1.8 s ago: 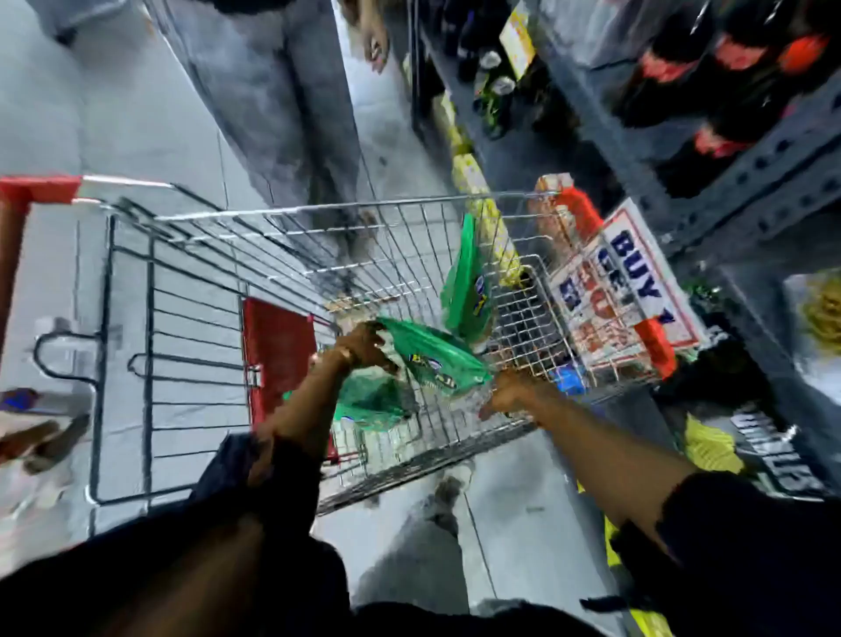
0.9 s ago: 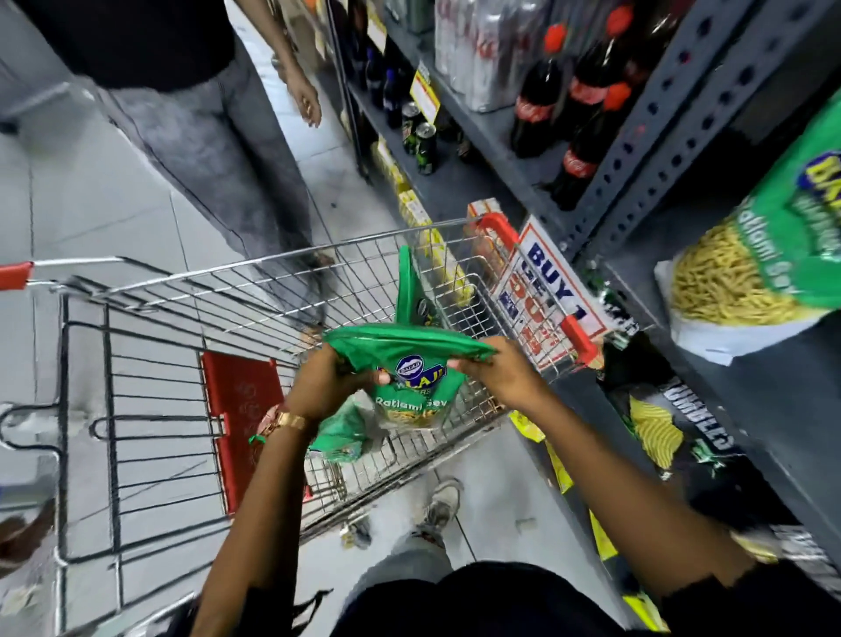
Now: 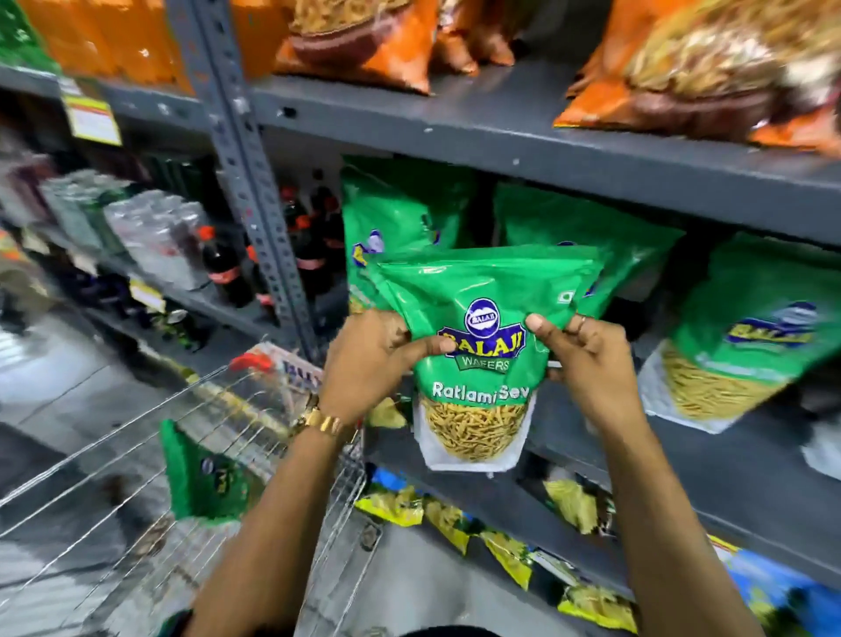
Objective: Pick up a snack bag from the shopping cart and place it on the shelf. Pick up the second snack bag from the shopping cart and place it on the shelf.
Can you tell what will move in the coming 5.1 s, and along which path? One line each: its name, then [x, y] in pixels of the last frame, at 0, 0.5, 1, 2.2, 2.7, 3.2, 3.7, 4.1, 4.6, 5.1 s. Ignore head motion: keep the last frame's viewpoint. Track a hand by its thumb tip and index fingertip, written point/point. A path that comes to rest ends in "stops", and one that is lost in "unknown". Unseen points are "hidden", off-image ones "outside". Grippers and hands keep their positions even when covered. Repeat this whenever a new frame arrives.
green Balaji Ratlami Sev bag: [478, 355] [548, 329] [557, 318] stops
green Balaji Ratlami Sev bag: [210, 478] [210, 478] [210, 478] [208, 465] [215, 472] [245, 384] [515, 401] [770, 412] [811, 407] [812, 402]
left hand: [453, 342]/[407, 368] [531, 311]/[477, 323] [467, 348]/[452, 335] [240, 487]/[207, 513] [195, 515]/[190, 514] [200, 389]/[205, 393] [462, 381]/[434, 414] [705, 373]/[644, 404] [760, 370]/[727, 385] [640, 403]/[641, 393]
right hand: [524, 314]/[557, 357] [593, 307]/[593, 334] [567, 354]/[586, 341] [242, 453]/[241, 433] [259, 470]/[261, 442] [274, 432]/[266, 412] [513, 461]/[531, 467] [734, 459]/[757, 491] [765, 447]/[790, 451] [710, 485]/[707, 455]

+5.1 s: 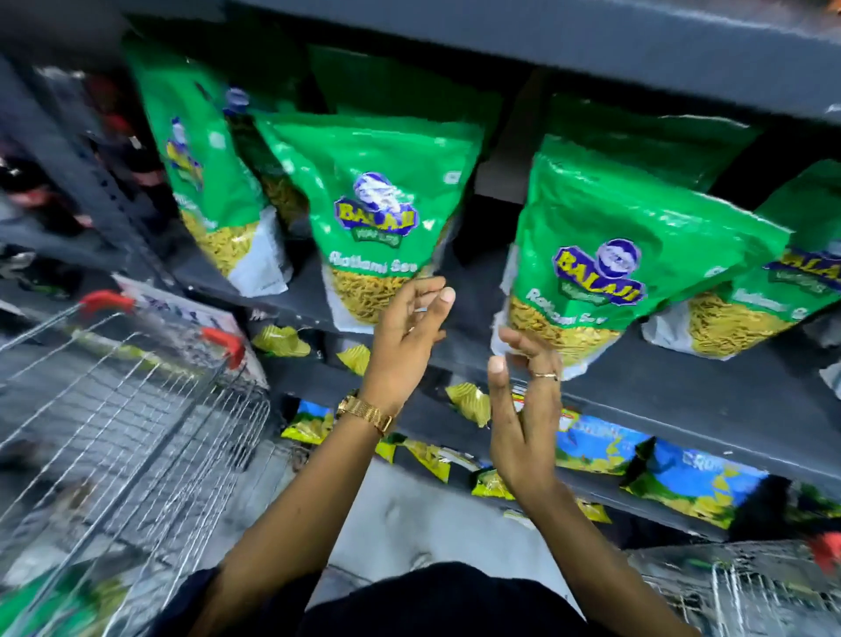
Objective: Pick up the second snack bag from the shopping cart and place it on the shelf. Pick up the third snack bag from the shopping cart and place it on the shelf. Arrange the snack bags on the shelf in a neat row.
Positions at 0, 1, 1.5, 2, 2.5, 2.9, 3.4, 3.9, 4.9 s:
green Balaji Ratlami Sev bag: [46, 607] [17, 631] [27, 614] [35, 511] [94, 354] [363, 346] [748, 403] [774, 338] [783, 331]
left hand: [448, 290]/[450, 281] outside outside [21, 555]/outside [45, 408]/[30, 358] [315, 393]/[325, 322] [728, 441]/[699, 368] [787, 366]/[736, 326] outside
right hand: [498, 355]/[499, 329] [63, 605]/[49, 572] [27, 577]/[51, 572] [4, 471]/[2, 471] [31, 418]/[81, 352] [307, 425]/[348, 366] [713, 467]/[749, 418] [761, 390]/[787, 353] outside

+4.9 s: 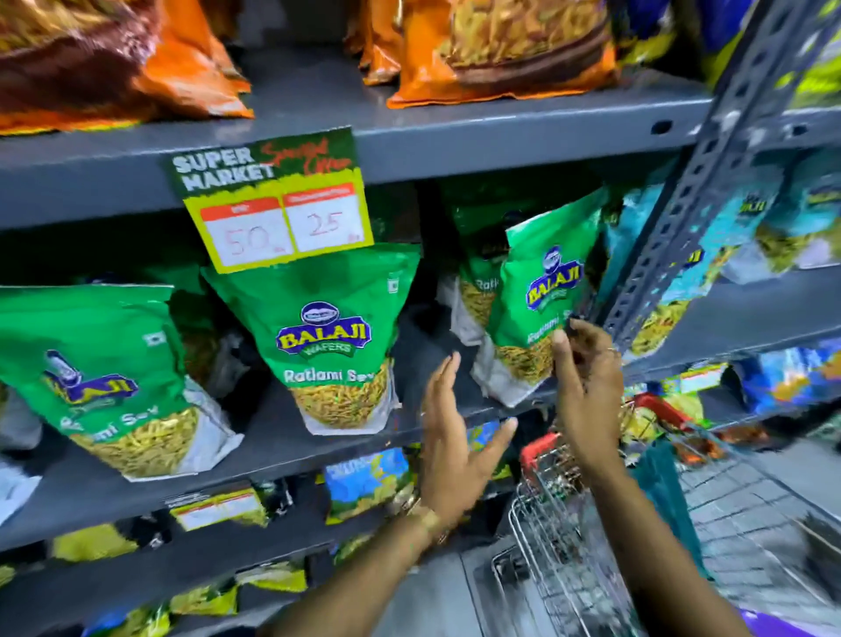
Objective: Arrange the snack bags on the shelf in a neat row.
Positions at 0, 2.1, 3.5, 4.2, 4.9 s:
green Balaji Ratlami Sev bag: [99, 384] [99, 384] [99, 384] [99, 384] [154, 369]
green Balaji Ratlami Sev bag: [326, 339] [326, 339] [354, 333] stops
green Balaji Ratlami Sev bag: [541, 296] [527, 288] [394, 370] stops
left hand: [515, 418]/[457, 353] [451, 306]/[453, 300] [284, 348]/[314, 325] [269, 381]/[289, 358] [96, 397]/[124, 380]
right hand: [558, 334]/[562, 325] [588, 293]/[561, 295] [375, 322]/[371, 320] [390, 370]/[439, 324] [112, 410]/[200, 358]

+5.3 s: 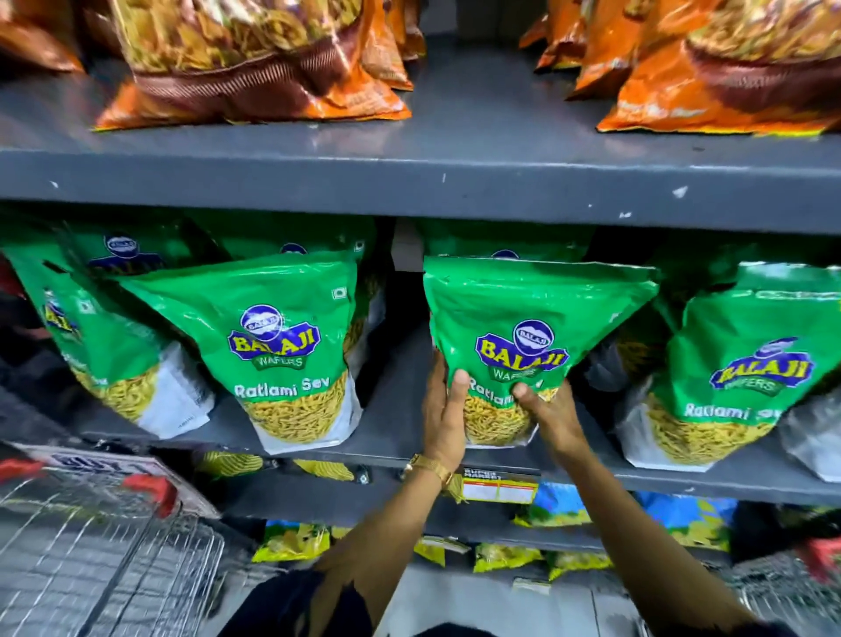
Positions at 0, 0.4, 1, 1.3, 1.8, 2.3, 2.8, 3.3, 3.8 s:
green Balaji Ratlami Sev bag: [273, 352] [273, 352] [273, 352] [273, 352] [305, 351] [321, 347] [312, 346] stops
green Balaji Ratlami Sev bag: [95, 335] [95, 335] [95, 335] [95, 335] [95, 335] [95, 335] [95, 335] [122, 326] [114, 326]
left hand: [464, 367]/[453, 347] [464, 358]/[469, 349] [330, 435]/[264, 389] [206, 387]/[209, 365] [230, 352]/[288, 342] [257, 347]/[302, 340] [69, 416]/[84, 356] [28, 312]/[105, 308] [40, 318]/[108, 305]
right hand: [500, 387]/[509, 361] [499, 385]/[512, 357] [391, 514]/[410, 437] [306, 373]/[371, 330] [303, 380]/[337, 347] [307, 366]/[326, 346] [93, 484]/[168, 382] [90, 371]/[111, 323] [96, 330]/[154, 317]

